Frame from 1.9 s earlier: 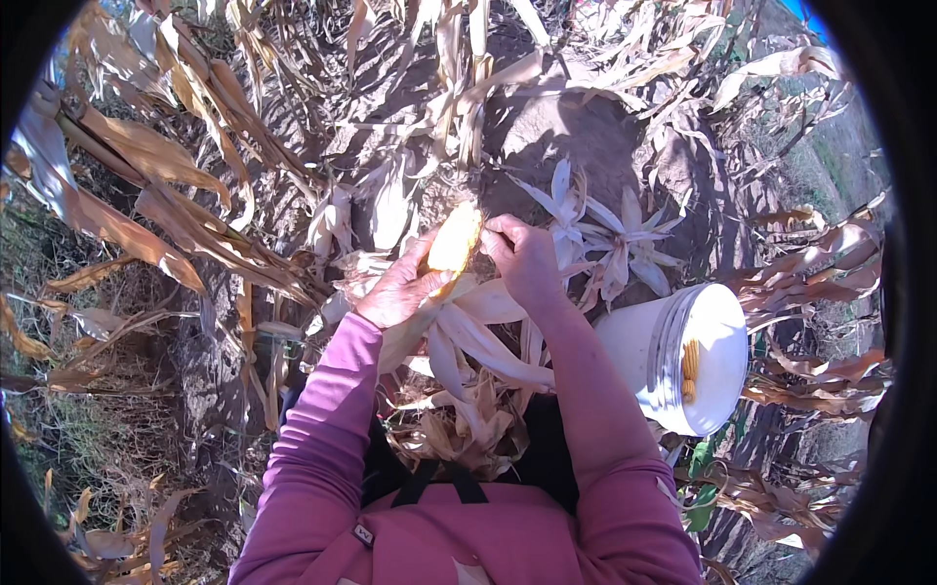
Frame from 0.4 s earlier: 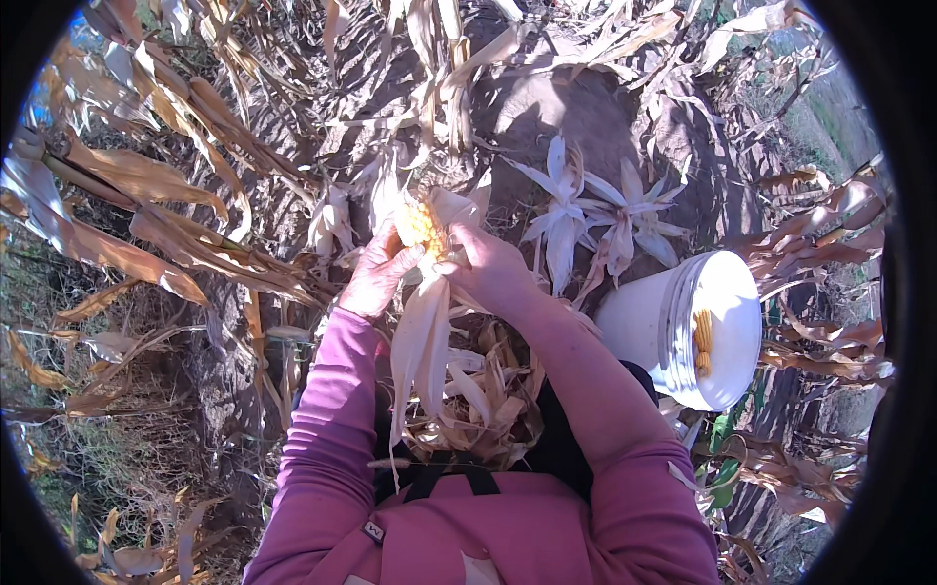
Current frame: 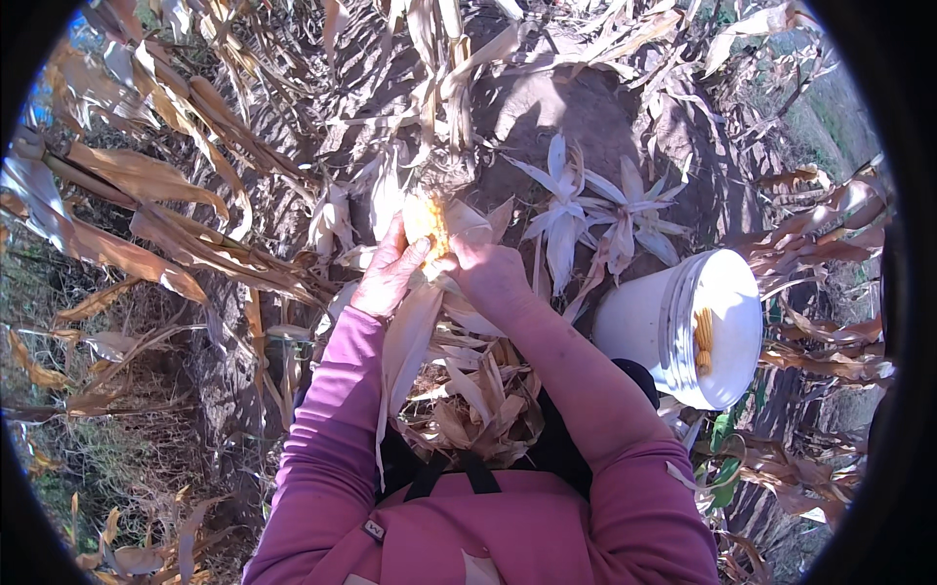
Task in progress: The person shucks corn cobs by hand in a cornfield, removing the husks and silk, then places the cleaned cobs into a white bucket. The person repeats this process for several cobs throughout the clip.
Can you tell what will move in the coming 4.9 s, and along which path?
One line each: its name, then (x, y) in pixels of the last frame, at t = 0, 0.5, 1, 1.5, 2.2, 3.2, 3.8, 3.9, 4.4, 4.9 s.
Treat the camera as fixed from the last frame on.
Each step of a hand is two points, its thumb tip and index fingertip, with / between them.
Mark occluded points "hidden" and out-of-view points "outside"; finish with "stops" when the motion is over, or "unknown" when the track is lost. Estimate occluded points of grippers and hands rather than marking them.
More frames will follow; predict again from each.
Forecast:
yellow corn cob: (426, 225) (428, 219) (436, 219) (423, 216) (430, 236) (402, 234) (393, 230) (406, 231) (442, 254) (413, 241)
bunch of pale dry corn husks: (439, 290) (422, 288) (418, 294) (425, 287) (450, 287) (453, 281) (445, 280) (458, 286) (436, 320) (462, 303)
left hand: (428, 240)/(423, 201) (443, 247)/(417, 203) (446, 250)/(421, 210) (439, 242)/(417, 205) (430, 249)/(430, 210) (382, 224)/(383, 203) (354, 221)/(373, 197) (367, 224)/(387, 200) (452, 258)/(451, 224) (429, 236)/(413, 215)
right hand: (444, 270)/(454, 249) (443, 250)/(462, 238) (470, 224)/(473, 209) (470, 240)/(481, 241) (482, 223)/(481, 203) (428, 306)/(433, 301) (443, 264)/(450, 231) (433, 272)/(452, 215) (436, 313)/(445, 297) (440, 299)/(448, 276)

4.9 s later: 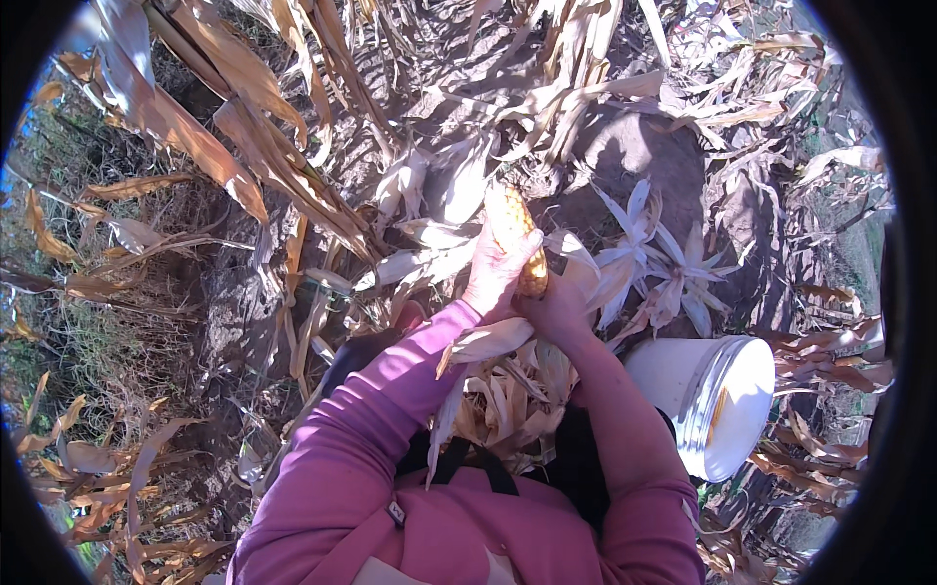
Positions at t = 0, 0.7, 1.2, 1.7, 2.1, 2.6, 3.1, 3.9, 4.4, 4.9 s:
yellow corn cob: (517, 235) (439, 194) (389, 190) (408, 195) (450, 211) (495, 224) (522, 227) (523, 227) (536, 239) (543, 241)
bunch of pale dry corn husks: (539, 310) (577, 294) (569, 294) (669, 244) (697, 251) stops
left hand: (537, 237)/(522, 210) (407, 174)/(434, 173) (361, 167)/(383, 161) (380, 169)/(407, 168) (430, 184)/(454, 182) (476, 203)/(488, 195) (492, 211)/(518, 204) (517, 234)/(517, 207) (533, 256)/(531, 221) (539, 258)/(539, 225)
right hand: (513, 299)/(525, 279) (552, 290)/(569, 270) (533, 299)/(547, 277) (678, 252)/(696, 234) (535, 294)/(539, 289) (548, 287)/(551, 268) (526, 279)/(531, 250) (535, 269)/(550, 247) (556, 257)/(559, 247) (572, 258)/(574, 253)

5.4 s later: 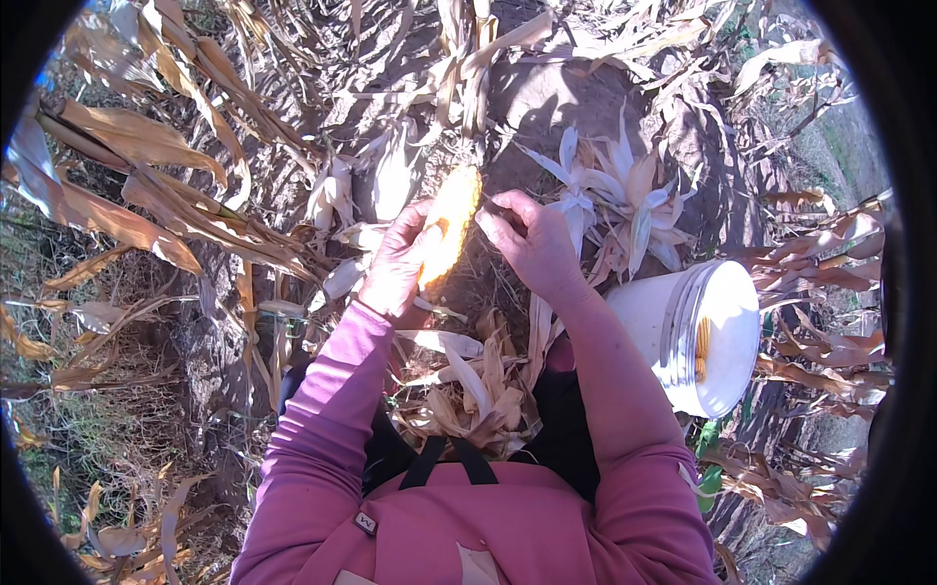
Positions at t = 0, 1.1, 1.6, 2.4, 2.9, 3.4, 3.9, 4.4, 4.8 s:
yellow corn cob: (448, 225) (449, 228) (455, 244) (433, 218) (428, 213) (436, 219) stops
left hand: (434, 231)/(442, 204) (430, 224)/(439, 204) (432, 227)/(457, 222) (417, 212)/(427, 189) (430, 217)/(424, 196) (443, 223)/(435, 204) (412, 212)/(418, 198) (429, 218)/(434, 195) (405, 206)/(427, 195)
right hand: (492, 220)/(493, 212) (528, 202)/(517, 191) (525, 188)/(510, 197) (463, 254)/(470, 236) (458, 261)/(467, 248) (471, 253)/(473, 249) (477, 242)/(487, 235) (463, 260)/(467, 257) (495, 227)/(495, 216)

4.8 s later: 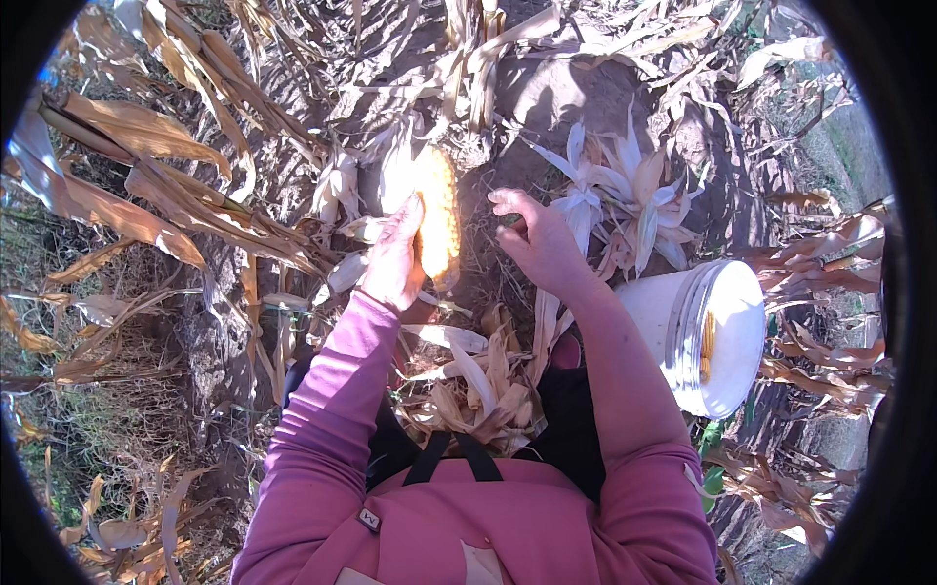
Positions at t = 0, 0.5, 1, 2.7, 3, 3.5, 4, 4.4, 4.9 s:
yellow corn cob: (436, 216) (449, 216) (458, 217) (435, 220) (437, 221) (460, 200) (460, 207) (464, 210) (473, 201)
left hand: (411, 200)/(433, 189) (432, 212)/(440, 192) (453, 220)/(455, 191) (405, 199)/(431, 192) (409, 201)/(433, 191) (478, 236)/(449, 175) (458, 225)/(450, 221) (387, 191)/(401, 213) (442, 218)/(444, 199)
right hand: (501, 222)/(502, 210) (475, 239)/(479, 237) (479, 245)/(481, 239) (526, 203)/(527, 198) (504, 223)/(510, 194) (457, 257)/(483, 204) (466, 260)/(480, 208) (473, 257)/(493, 202) (480, 252)/(503, 198)

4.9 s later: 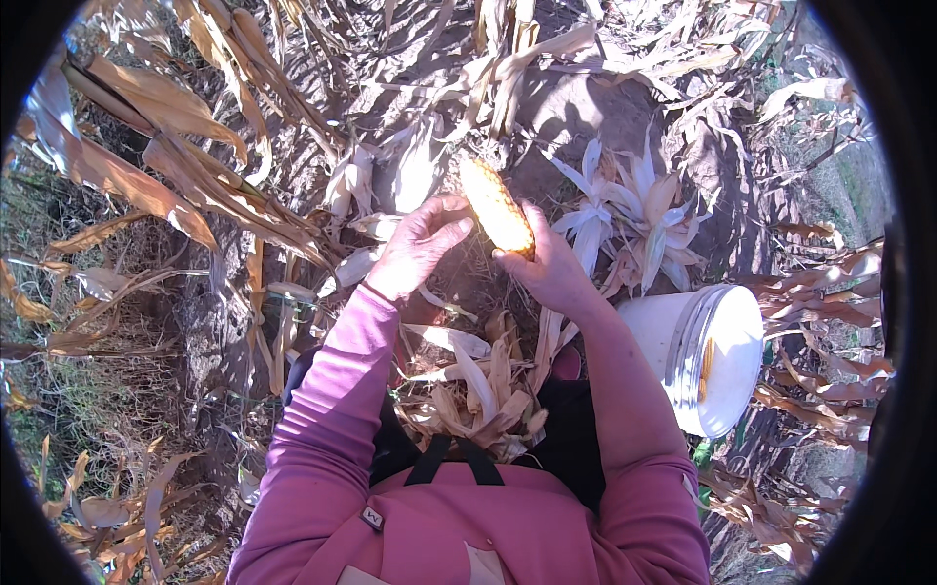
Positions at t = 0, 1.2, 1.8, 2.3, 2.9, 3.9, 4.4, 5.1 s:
left hand: (466, 222)/(468, 202) (470, 216)/(462, 199) (458, 223)/(467, 202) (453, 210)/(467, 197) (450, 213)/(466, 204) (450, 212)/(461, 221) (446, 212)/(453, 227) (462, 226)/(460, 244)
right hand: (500, 258)/(526, 207) (513, 252)/(525, 198) (499, 268)/(509, 222) (504, 254)/(520, 204) (507, 260)/(519, 204) (507, 256)/(521, 199) (508, 259)/(521, 201) (510, 248)/(529, 198)

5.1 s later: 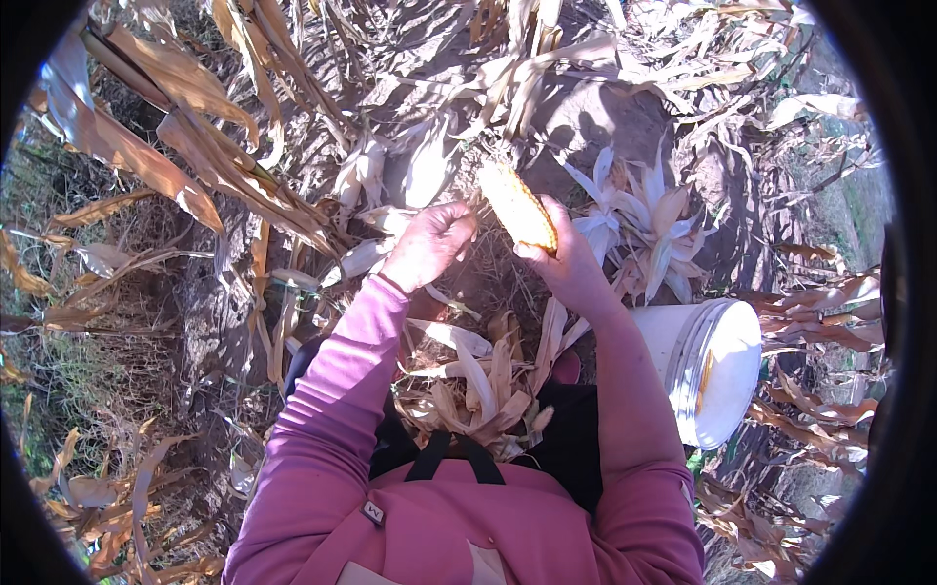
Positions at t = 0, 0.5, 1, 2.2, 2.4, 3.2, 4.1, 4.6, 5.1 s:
yellow corn cob: (517, 208) (515, 206) (502, 212) (505, 218) (514, 213) (509, 211) (502, 210) (515, 205) (489, 223)
left hand: (476, 223)/(473, 241) (484, 222)/(487, 220) (480, 217)/(484, 227) (476, 215)/(481, 223) (485, 216)/(490, 226) (504, 231)/(505, 208) (466, 217)/(464, 245) (472, 278)/(469, 244) (472, 237)/(473, 228)
right hand: (522, 248)/(544, 200) (517, 245)/(529, 206) (507, 255)/(533, 208) (511, 258)/(538, 209) (519, 255)/(542, 209) (515, 250)/(531, 209) (511, 250)/(534, 207) (521, 244)/(543, 210) (501, 264)/(520, 222)

